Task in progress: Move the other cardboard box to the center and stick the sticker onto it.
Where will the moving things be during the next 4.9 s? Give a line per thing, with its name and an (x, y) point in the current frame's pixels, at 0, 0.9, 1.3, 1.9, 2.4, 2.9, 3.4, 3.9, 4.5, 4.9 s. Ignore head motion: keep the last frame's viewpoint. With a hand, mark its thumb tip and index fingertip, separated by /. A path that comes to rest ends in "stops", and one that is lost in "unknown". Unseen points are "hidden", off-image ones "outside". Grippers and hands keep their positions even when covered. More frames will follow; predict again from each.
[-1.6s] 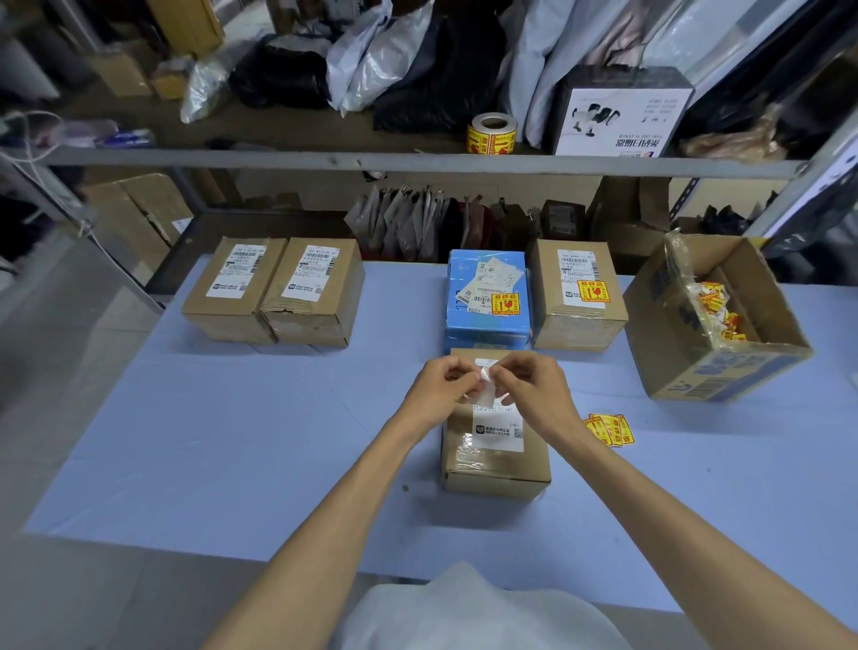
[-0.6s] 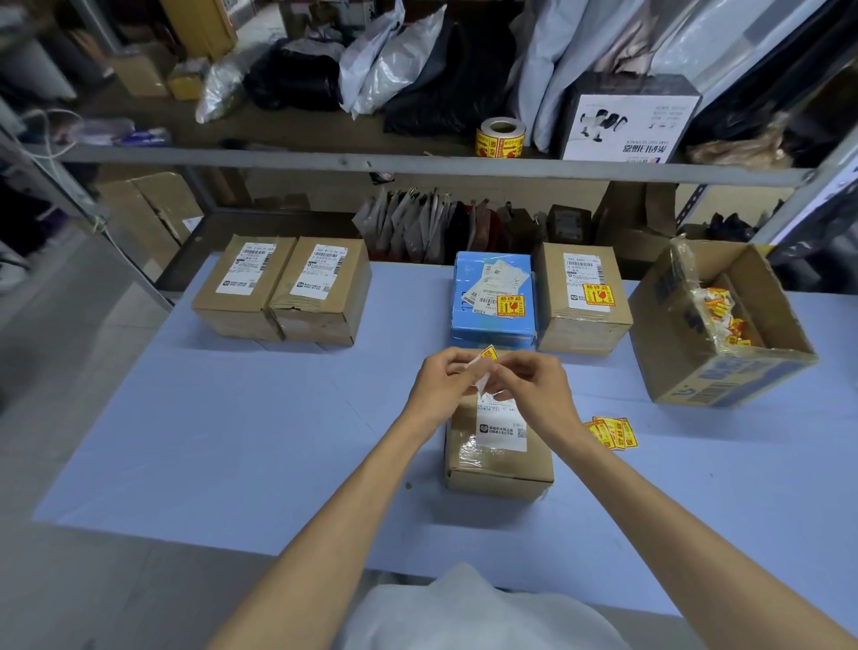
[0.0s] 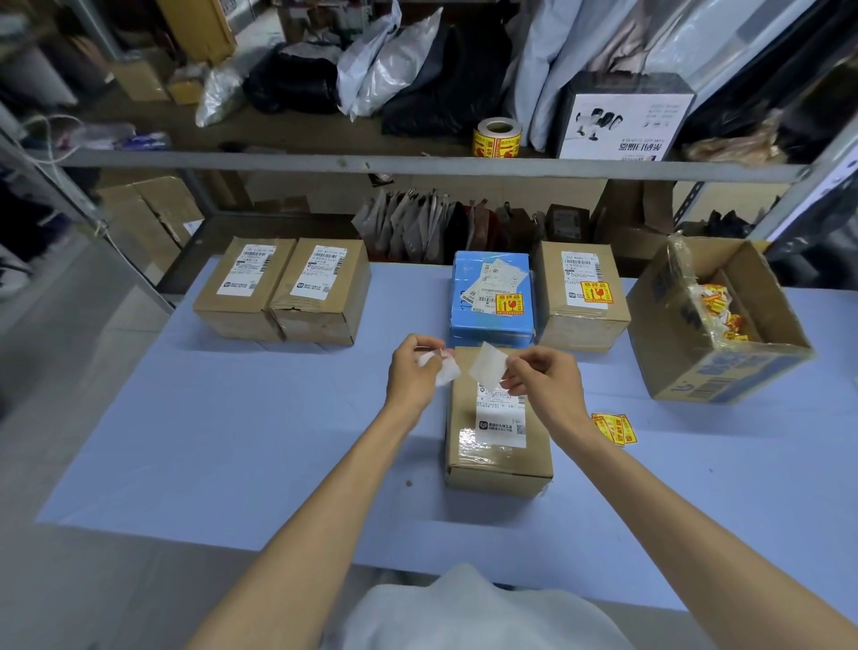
yellow and red fragile sticker: (488, 366) (496, 351) (494, 355) (509, 341) (502, 359) (506, 367) (516, 385) (519, 404) (517, 414) (516, 416)
left hand: (438, 355)/(439, 345) (487, 355)/(483, 357) (483, 354)/(483, 357) (463, 333)/(462, 342) (484, 353)/(482, 354) (492, 363)/(485, 358) (501, 379)/(496, 375) (499, 399)/(487, 392) (496, 409)/(483, 404) (501, 415)/(483, 406)
right hand: (514, 361)/(506, 369) (504, 349)/(498, 353) (513, 350)/(511, 352) (530, 337)/(525, 340) (514, 354)/(516, 358) (518, 365)/(522, 366) (523, 383)/(530, 384) (523, 403)/(544, 404) (521, 414)/(544, 416) (522, 417)/(540, 418)

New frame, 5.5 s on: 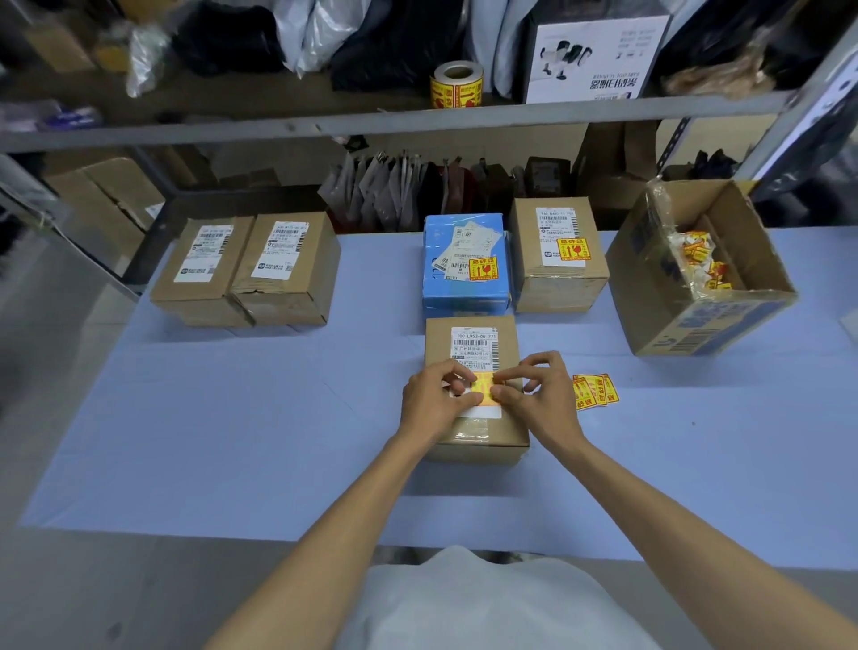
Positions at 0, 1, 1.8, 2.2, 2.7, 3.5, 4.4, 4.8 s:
white sticker backing paper: hidden hidden hidden (476, 272) (487, 254) (496, 250) (634, 260) (717, 226)
left hand: (482, 396)/(473, 383) (477, 403)/(478, 384) (464, 290)/(487, 299) (481, 268)/(507, 262) (497, 249)/(490, 252) (494, 252)/(495, 246) (639, 255)/(636, 251) (707, 236)/(712, 228)
right hand: (494, 387)/(498, 375) (505, 384)/(498, 376) (467, 315)/(465, 296) (488, 270)/(490, 256) (492, 250)/(489, 243) (503, 244)/(506, 240) (639, 252)/(628, 262) (721, 221)/(709, 226)

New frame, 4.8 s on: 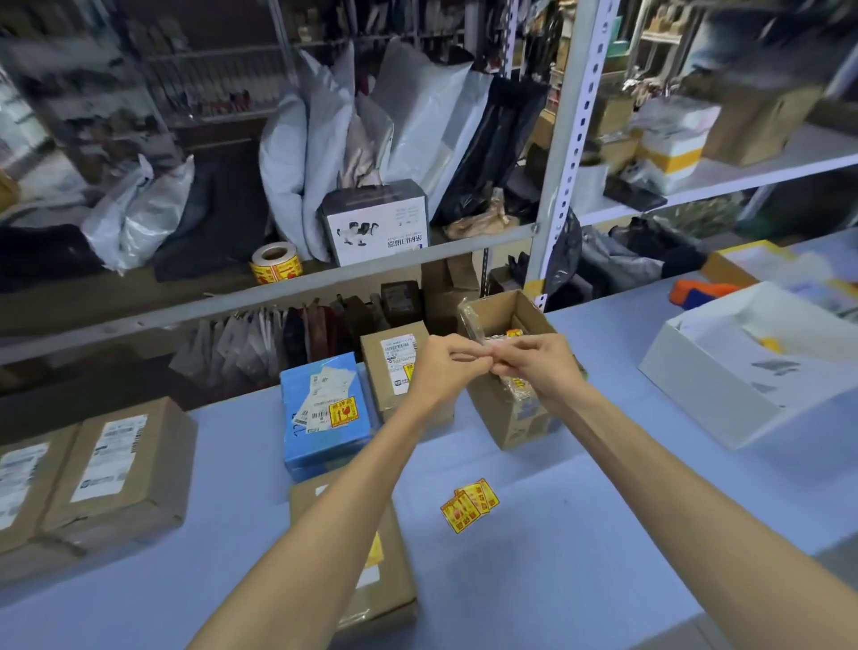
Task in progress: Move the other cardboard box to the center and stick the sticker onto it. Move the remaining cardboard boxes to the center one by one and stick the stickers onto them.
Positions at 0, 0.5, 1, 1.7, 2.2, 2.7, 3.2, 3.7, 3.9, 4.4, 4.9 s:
brown cardboard box with shipping label: (359, 556) (359, 556) (359, 556) (315, 569) (222, 522) (229, 438) stops
brown cardboard box with shipping label: (118, 472) (118, 472) (118, 472) (118, 472) (118, 472) (118, 472) (118, 472) (121, 465) (122, 481) (113, 593) (297, 555)
yellow and red fragile sticker: (374, 550) (374, 550) (374, 550) (327, 563) (229, 509) (234, 429) stops
left hand: (486, 361)/(489, 353) (492, 327)/(492, 316) (416, 406)/(414, 398) (285, 583)/(255, 568) (178, 554)/(157, 521) (194, 455)/(181, 427) (186, 455)/(175, 431) (67, 491)/(50, 470) (75, 504)/(54, 496) outside/(31, 629) (262, 616)/(233, 557)
right hand: (494, 346)/(488, 351) (538, 319)/(523, 307) (428, 399)/(425, 391) (329, 582)/(347, 511) (224, 539)/(250, 486) (226, 452)/(243, 419) (234, 444)/(242, 416) (105, 495)/(139, 447) (99, 517)/(153, 447) (110, 625)/(141, 550) (313, 584)/(333, 504)

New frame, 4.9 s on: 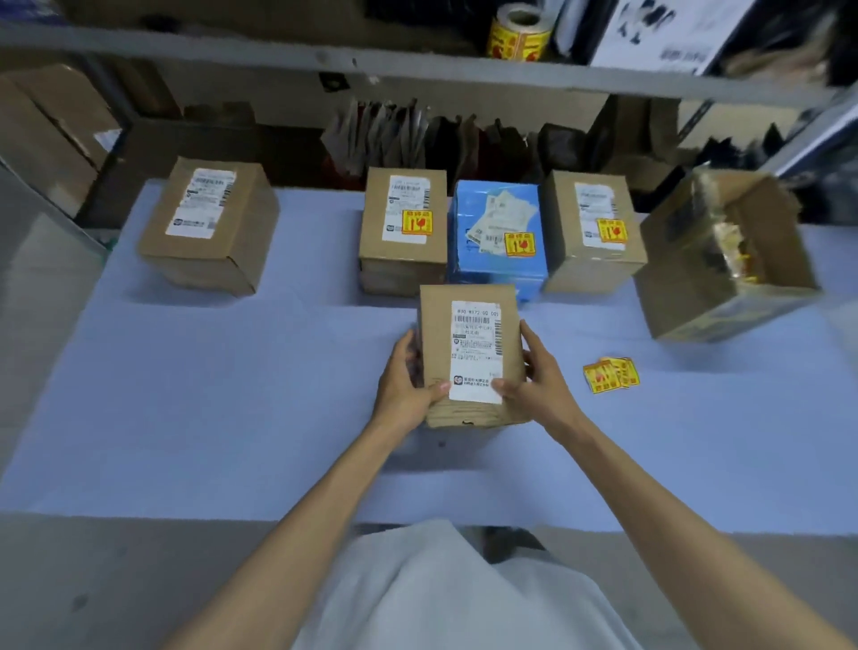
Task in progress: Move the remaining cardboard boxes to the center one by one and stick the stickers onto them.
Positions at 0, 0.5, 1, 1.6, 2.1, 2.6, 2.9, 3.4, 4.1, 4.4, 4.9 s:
brown cardboard box with shipping label: (472, 355) (532, 356) (531, 361) (535, 363) (536, 365) (539, 368) (546, 374) stops
yellow and red fragile sticker: hidden hidden (613, 369) (614, 375) (617, 356) (638, 340) (594, 320) (552, 324) (545, 303) (553, 305) (542, 296)
left hand: (448, 390)/(420, 335) (523, 378)/(491, 331) (519, 383)/(484, 337) (520, 382)/(485, 336) (518, 380)/(487, 336) (521, 380)/(482, 335) (567, 326)/(551, 294) (550, 318)/(539, 319) (531, 300)/(529, 299) (528, 308)/(533, 311) (527, 310)/(538, 311)
right hand: (492, 383)/(517, 325) (559, 382)/(574, 328) (610, 380)/(609, 357) (616, 389)/(618, 366) (622, 363)/(631, 356) (641, 346)/(651, 355) (601, 311)/(592, 306) (553, 320)/(551, 311) (551, 299)/(555, 293) (557, 292)/(559, 284) (541, 306)/(544, 295)

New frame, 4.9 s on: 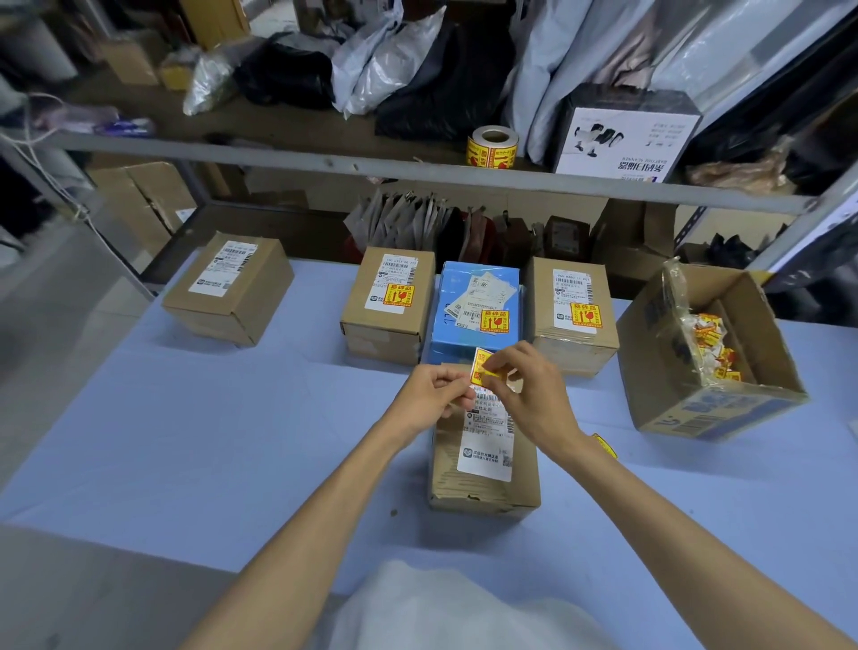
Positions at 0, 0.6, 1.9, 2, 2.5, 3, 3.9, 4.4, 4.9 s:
yellow and red fragile sticker: (484, 369) (477, 381) (484, 389) (484, 389) (481, 388) (481, 385) (479, 383) (473, 372) (477, 361)
white sticker backing paper: hidden hidden hidden hidden hidden hidden (477, 383) (471, 369) (469, 365)
left hand: (469, 380)/(478, 383) (472, 380)/(483, 386) (475, 378)/(482, 379) (474, 379)/(483, 380) (472, 376)/(483, 379) (470, 371)/(483, 378) (473, 368)/(481, 373) (482, 360)/(475, 369) (487, 361)/(479, 361)
right hand: (483, 378)/(486, 368) (473, 383)/(477, 382) (483, 374)/(481, 379) (481, 376)/(481, 380) (474, 376)/(478, 377) (478, 373)/(473, 370) stops

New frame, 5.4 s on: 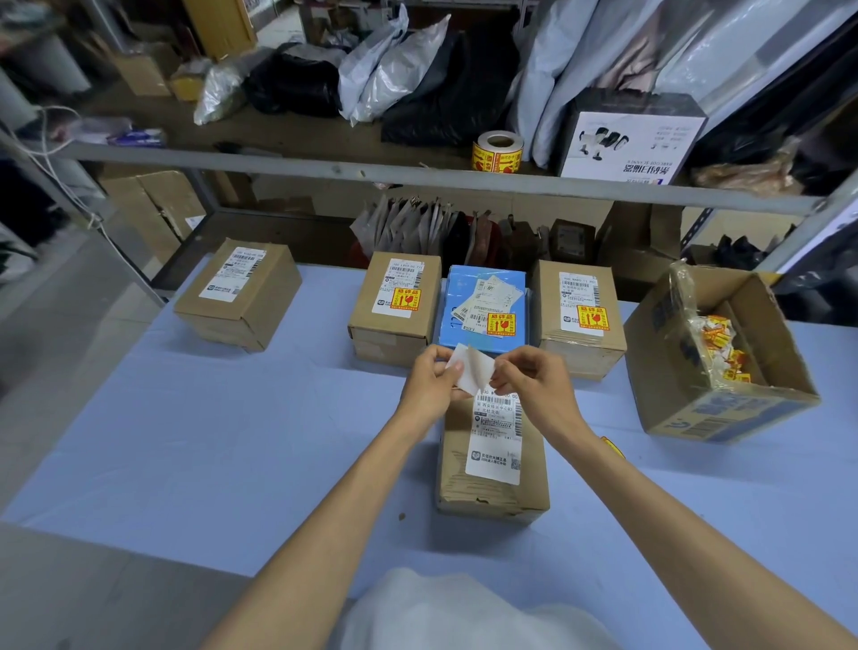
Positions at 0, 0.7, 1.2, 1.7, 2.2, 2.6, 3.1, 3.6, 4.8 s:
yellow and red fragile sticker: (476, 369) (486, 368) (493, 364) (492, 367) (507, 376) (517, 395) (518, 401) (514, 414) (514, 447)
left hand: (460, 359)/(459, 357) (451, 347)/(457, 377) (499, 370)/(476, 370) (483, 362)/(481, 369) (470, 387)/(483, 375) (461, 400)/(492, 395) (502, 395)/(499, 399) (505, 409)/(498, 412) (504, 443)/(479, 434)
right hand: (501, 363)/(494, 369) (512, 358)/(503, 363) (512, 363)/(504, 368) (503, 361)/(505, 360) (512, 375)/(533, 366) (522, 396)/(540, 387) (525, 399)/(537, 392) (526, 407)/(529, 412) (527, 446)/(549, 444)

